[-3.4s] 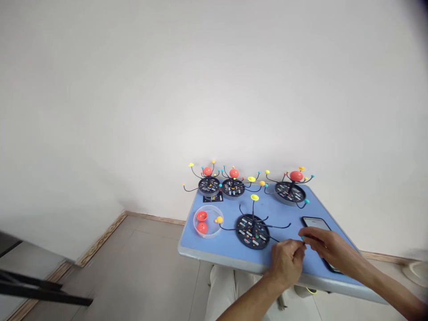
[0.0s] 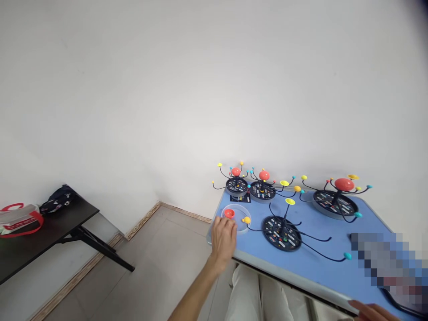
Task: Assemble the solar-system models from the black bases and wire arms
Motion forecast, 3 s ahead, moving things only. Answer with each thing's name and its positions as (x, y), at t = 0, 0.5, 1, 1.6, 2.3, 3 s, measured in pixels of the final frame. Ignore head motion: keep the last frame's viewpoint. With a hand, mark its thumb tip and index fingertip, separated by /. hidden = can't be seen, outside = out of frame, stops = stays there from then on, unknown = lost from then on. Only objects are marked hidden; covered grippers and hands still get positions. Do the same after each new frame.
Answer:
small yellow-orange planet ball: hidden hidden (256, 241) (327, 284) (346, 233) (334, 234)
left hand: (236, 226)/(242, 229) (239, 219)/(242, 225) (256, 237)/(258, 246) (326, 275)/(320, 293) (322, 241)/(331, 236) (319, 244)/(326, 239)

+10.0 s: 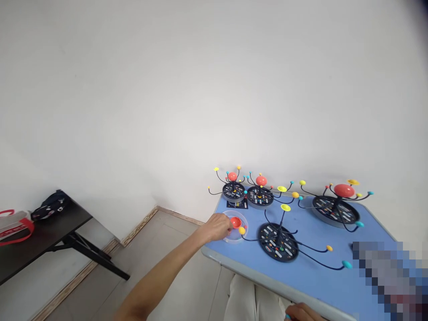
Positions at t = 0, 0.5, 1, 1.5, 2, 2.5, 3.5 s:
small blue planet ball: hidden hidden (312, 302) (331, 233) (306, 225) (301, 228) (297, 230)
left hand: (226, 231)/(225, 238) (236, 235)/(235, 234) (231, 232)/(227, 244) (305, 256)/(294, 234) (302, 243)/(292, 228) (297, 242)/(297, 231) (296, 240)/(301, 231)

